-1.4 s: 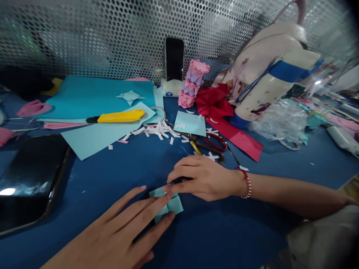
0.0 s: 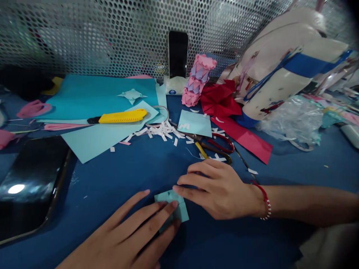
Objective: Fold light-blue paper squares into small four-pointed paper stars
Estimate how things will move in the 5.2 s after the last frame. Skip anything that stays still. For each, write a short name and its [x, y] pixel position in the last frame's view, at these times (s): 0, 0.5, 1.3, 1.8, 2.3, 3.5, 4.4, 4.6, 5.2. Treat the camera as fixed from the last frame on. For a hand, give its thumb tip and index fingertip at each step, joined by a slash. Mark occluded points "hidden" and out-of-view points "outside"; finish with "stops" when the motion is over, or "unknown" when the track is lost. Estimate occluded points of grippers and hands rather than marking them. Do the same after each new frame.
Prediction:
folded light-blue paper square: [172, 207] [172, 207] [171, 207] [174, 207] [175, 212] stops
left hand: [170, 249]/[178, 225] [169, 257]/[181, 223] [164, 258]/[175, 221] [159, 248]/[185, 223] [154, 242]/[179, 217] [156, 244]/[181, 219] stops
right hand: [187, 191]/[176, 190] [189, 192]/[175, 191] [192, 213]/[183, 202] [187, 191]/[171, 200] unknown

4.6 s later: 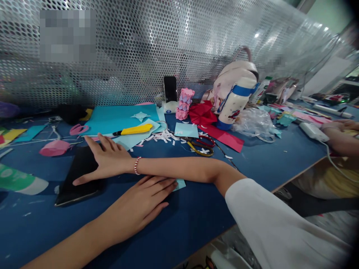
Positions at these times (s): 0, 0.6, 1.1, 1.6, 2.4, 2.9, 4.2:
left hand: [166, 201]/[180, 187] [166, 201]/[181, 186] [166, 200]/[179, 186] [166, 199]/[179, 187] [169, 197]/[177, 187] [170, 200]/[178, 187] [158, 194]/[176, 187]
right hand: [70, 190]/[84, 136] [70, 164]/[86, 134] [149, 173]/[139, 183] [187, 188]/[169, 178] [191, 194]/[173, 180] [193, 195]/[175, 185] [195, 194]/[180, 183]

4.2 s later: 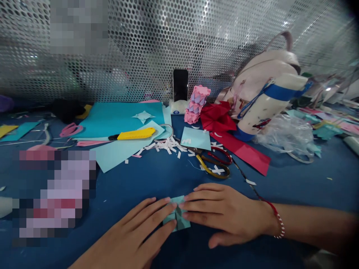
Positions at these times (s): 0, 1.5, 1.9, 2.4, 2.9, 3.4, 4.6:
left hand: [153, 231]/[178, 222] [146, 233]/[179, 223] [159, 234]/[180, 219] [155, 234]/[178, 219] [161, 239]/[173, 223] [149, 236]/[174, 224] [142, 226]/[177, 210]
right hand: [204, 243]/[183, 217] [200, 236]/[178, 205] [200, 228]/[177, 202] [198, 230]/[177, 200] [202, 233]/[180, 208] [203, 230]/[181, 209] [199, 232]/[176, 203]

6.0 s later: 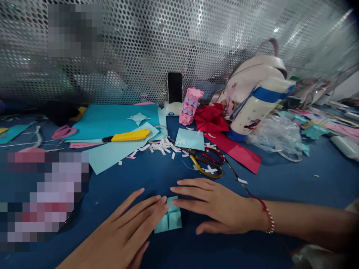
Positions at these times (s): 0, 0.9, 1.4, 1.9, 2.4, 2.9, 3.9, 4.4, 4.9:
folded light-blue paper square: [168, 214] [168, 214] [168, 214] [167, 215] [169, 215] [167, 215] [175, 218] [175, 223] [171, 239]
left hand: [137, 228]/[172, 207] [138, 228]/[172, 211] [138, 226]/[173, 213] [138, 226]/[171, 209] [155, 215]/[164, 192] [159, 208]/[164, 194] [165, 209]/[164, 193] [172, 223]/[163, 209] [166, 214]/[163, 220]
right hand: [193, 237]/[171, 204] [193, 242]/[171, 214] [193, 243]/[170, 214] [197, 244]/[177, 219] [191, 211]/[175, 201] [169, 216]/[169, 199] [168, 213]/[170, 209] [168, 212]/[171, 209] [168, 228]/[170, 219]

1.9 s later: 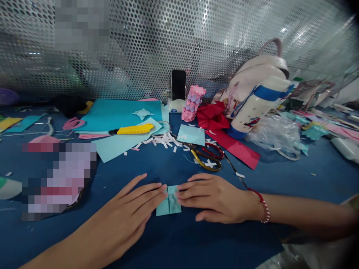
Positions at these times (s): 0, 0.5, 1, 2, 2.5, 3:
folded light-blue paper square: [168, 200] [170, 200] [168, 201] [175, 205] [176, 209] [171, 220]
left hand: [141, 209]/[173, 194] [157, 201]/[166, 181] [161, 193]/[166, 182] [167, 197]/[165, 183] [173, 208]/[165, 197] [168, 198]/[165, 205]
right hand: [196, 225]/[177, 205] [191, 196]/[176, 188] [170, 201]/[170, 186] [169, 199]/[171, 196] [169, 199]/[172, 196] [169, 211]/[171, 204]

